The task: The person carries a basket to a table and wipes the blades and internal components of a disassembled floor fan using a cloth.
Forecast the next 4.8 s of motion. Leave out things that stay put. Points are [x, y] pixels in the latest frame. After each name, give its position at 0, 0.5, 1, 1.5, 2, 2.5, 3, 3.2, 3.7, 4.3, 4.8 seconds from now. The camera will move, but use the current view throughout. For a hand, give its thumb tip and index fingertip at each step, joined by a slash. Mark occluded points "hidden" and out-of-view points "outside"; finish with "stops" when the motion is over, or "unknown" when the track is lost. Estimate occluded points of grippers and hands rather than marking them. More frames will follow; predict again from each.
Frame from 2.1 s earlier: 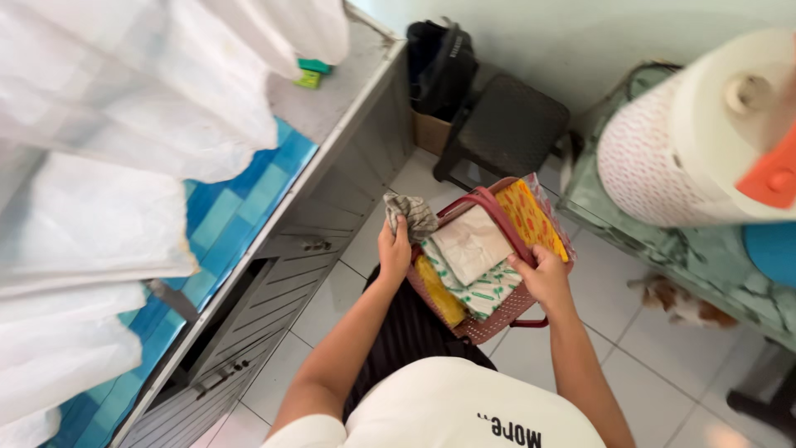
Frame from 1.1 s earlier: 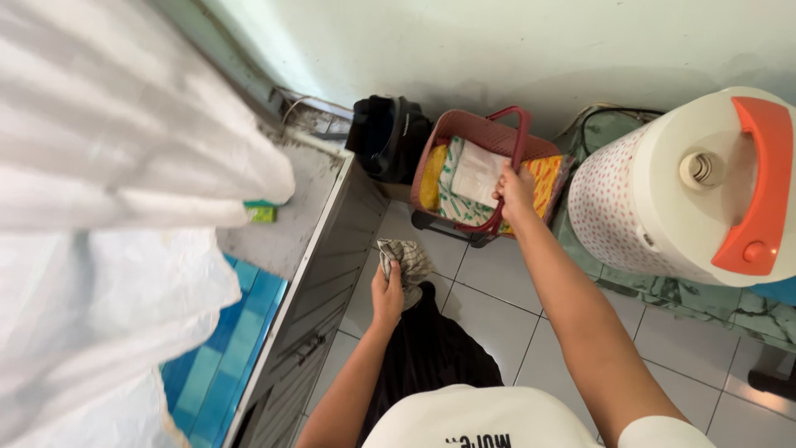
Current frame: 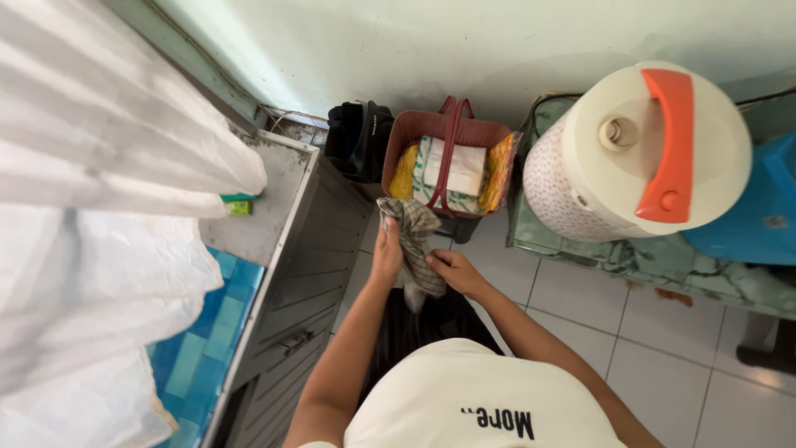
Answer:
maroon plastic basket with packets: [448, 162] [494, 126] [484, 133] [430, 139] [453, 122] [442, 96] stops
grey checked cloth: [414, 245] [521, 252] [487, 245] [472, 238] [507, 242] [487, 216] [470, 189] [468, 173] [478, 201] [454, 151] [461, 212]
left hand: [391, 219]/[395, 210] [478, 163]/[464, 148] [470, 182]/[468, 184] [380, 194]/[378, 193] [402, 192]/[393, 184] [471, 188]/[476, 192] [431, 172]/[426, 169] [437, 159]/[435, 151] [440, 164]/[440, 145] [418, 177]/[416, 161] [429, 219]/[430, 207]
right hand: [430, 256]/[428, 264] [535, 220]/[530, 223] [481, 226]/[479, 197] [481, 218]/[495, 192] [516, 205]/[515, 204] [482, 211]/[488, 210] [490, 189]/[486, 184] [493, 173]/[490, 167] [516, 180]/[514, 183] [473, 177]/[480, 167] [475, 236]/[481, 224]

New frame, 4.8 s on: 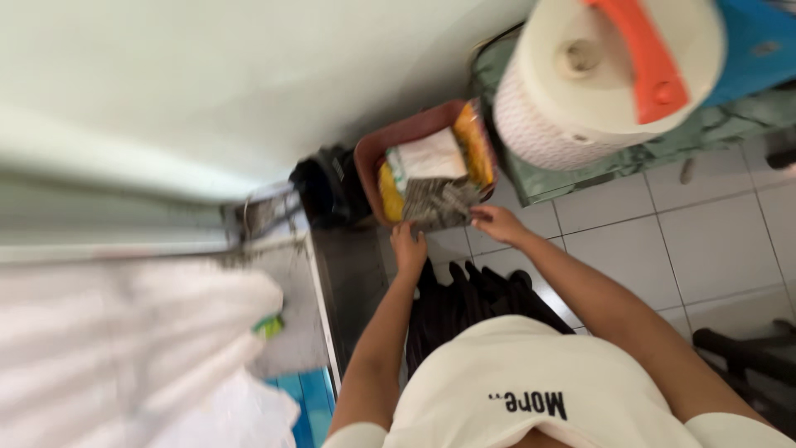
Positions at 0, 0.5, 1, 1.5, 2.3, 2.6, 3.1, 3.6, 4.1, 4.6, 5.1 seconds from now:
left hand: [421, 231]/[414, 219] [511, 233]/[516, 227] [676, 264]/[682, 256] outside outside outside outside outside outside outside outside
right hand: [472, 222]/[469, 207] [549, 253]/[544, 244] [750, 307]/[736, 298] outside outside outside outside outside outside outside outside

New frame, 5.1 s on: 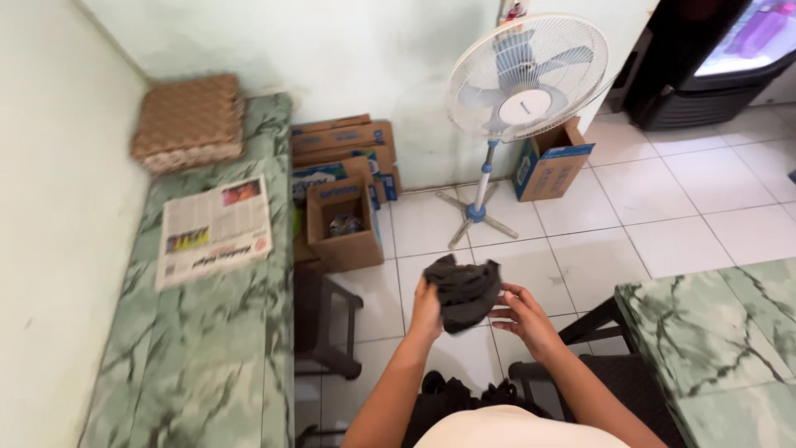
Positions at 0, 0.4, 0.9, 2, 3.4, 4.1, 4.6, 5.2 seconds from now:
black cloth: [463, 291] [513, 202] [553, 88] [527, 22] outside outside [564, 37] [550, 6]
left hand: [436, 279]/[441, 266] [501, 201]/[507, 196] [497, 90]/[495, 72] outside outside outside outside outside
right hand: [509, 293]/[498, 287] [546, 193]/[517, 193] [564, 77]/[556, 81] [536, 36]/[543, 29] outside [539, 15]/[547, 8] [581, 38]/[587, 38] [552, 15]/[560, 13]

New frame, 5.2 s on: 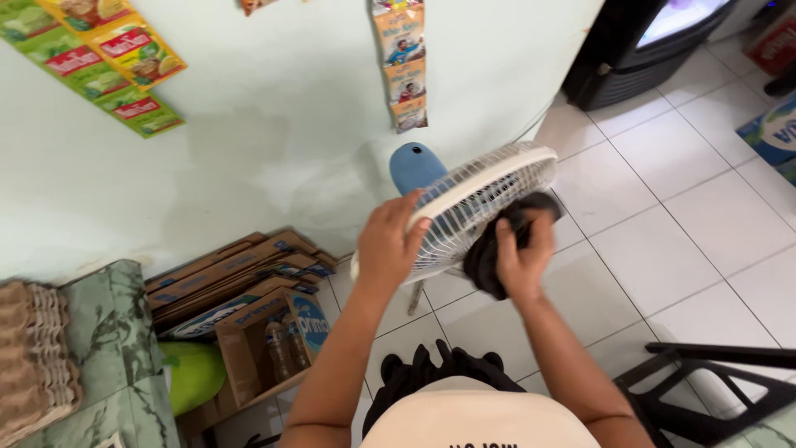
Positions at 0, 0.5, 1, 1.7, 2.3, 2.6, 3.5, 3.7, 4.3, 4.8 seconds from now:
black cloth: [504, 243] [524, 196] [514, 204] [531, 213] [559, 207] [567, 203] [493, 231] [471, 256] [459, 245] [428, 280]
white and blue standing fan: [455, 212] [459, 205] [451, 213] [464, 212] [477, 208] [486, 206] [463, 207] [459, 212] stops
left hand: [429, 216]/[421, 190] [462, 264]/[435, 192] [450, 257]/[432, 194] [456, 258]/[437, 192] [457, 261]/[442, 196] [458, 264]/[443, 197] [459, 259]/[438, 195] [457, 259]/[431, 196] [428, 280]/[394, 209] [422, 273]/[393, 219]
right hand: [504, 220]/[516, 216] [507, 168]/[512, 169] [483, 197]/[487, 192] [531, 170]/[530, 164] [567, 153]/[567, 154] [582, 152]/[582, 165] [445, 237]/[443, 227] [441, 237]/[438, 228] [438, 232]/[438, 220] [424, 250]/[422, 244]

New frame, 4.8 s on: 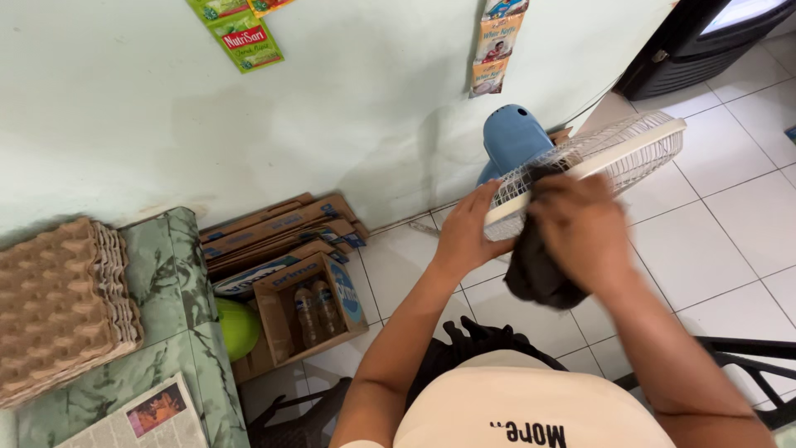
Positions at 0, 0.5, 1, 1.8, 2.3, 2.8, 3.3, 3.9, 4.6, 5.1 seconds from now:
black cloth: [545, 243] [536, 237] [688, 182] [667, 179] [635, 186] [584, 210] [610, 194] [603, 199] [615, 193] [602, 205]
white and blue standing fan: [566, 177] [572, 175] [576, 177] [606, 166] [618, 162] [619, 157] [629, 150] [619, 141] stops
left hand: [516, 240]/[494, 181] [511, 240]/[491, 182] [515, 239]/[487, 174] [543, 212]/[521, 160] [537, 212]/[513, 159] [535, 211]/[509, 159] [552, 201]/[522, 152] [564, 192]/[522, 144] [565, 197]/[533, 146] [556, 175]/[533, 146]
right hand: [542, 212]/[540, 206] [516, 220]/[514, 209] [707, 133]/[709, 128] [684, 134]/[677, 116] [655, 143]/[641, 133] [604, 173]/[593, 170] [649, 161]/[634, 163] [581, 195]/[596, 190] [604, 179]/[618, 176] [592, 192]/[606, 192]

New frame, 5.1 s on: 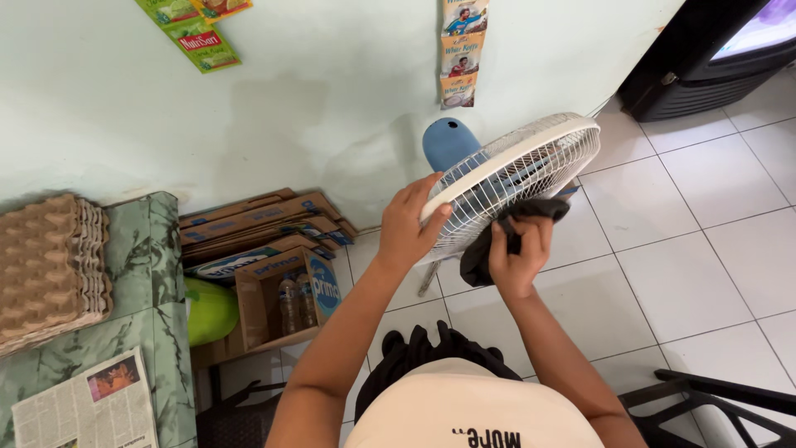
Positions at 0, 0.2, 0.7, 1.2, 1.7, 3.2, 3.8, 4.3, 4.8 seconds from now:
black cloth: [504, 236] [507, 220] [487, 237] [481, 250] [471, 250] [387, 235] [363, 144] [428, 196] [436, 172]
white and blue standing fan: [504, 183] [511, 184] [505, 177] [505, 179] [495, 178] [453, 195] [458, 201] [440, 187] [442, 193]
left hand: [452, 204]/[438, 174] [458, 205]/[446, 176] [463, 204]/[451, 173] [462, 206]/[451, 175] [460, 206]/[449, 175] [406, 284]/[383, 223] [372, 153]/[366, 100] [433, 188]/[443, 182] [443, 210]/[450, 192]
right hand: [496, 222]/[507, 224] [496, 215]/[508, 217] [465, 234]/[472, 231] [456, 247]/[458, 241] [451, 245]/[456, 246] [405, 272]/[379, 241] [509, 176]/[507, 168] [498, 178]/[504, 181] [503, 187]/[509, 181]

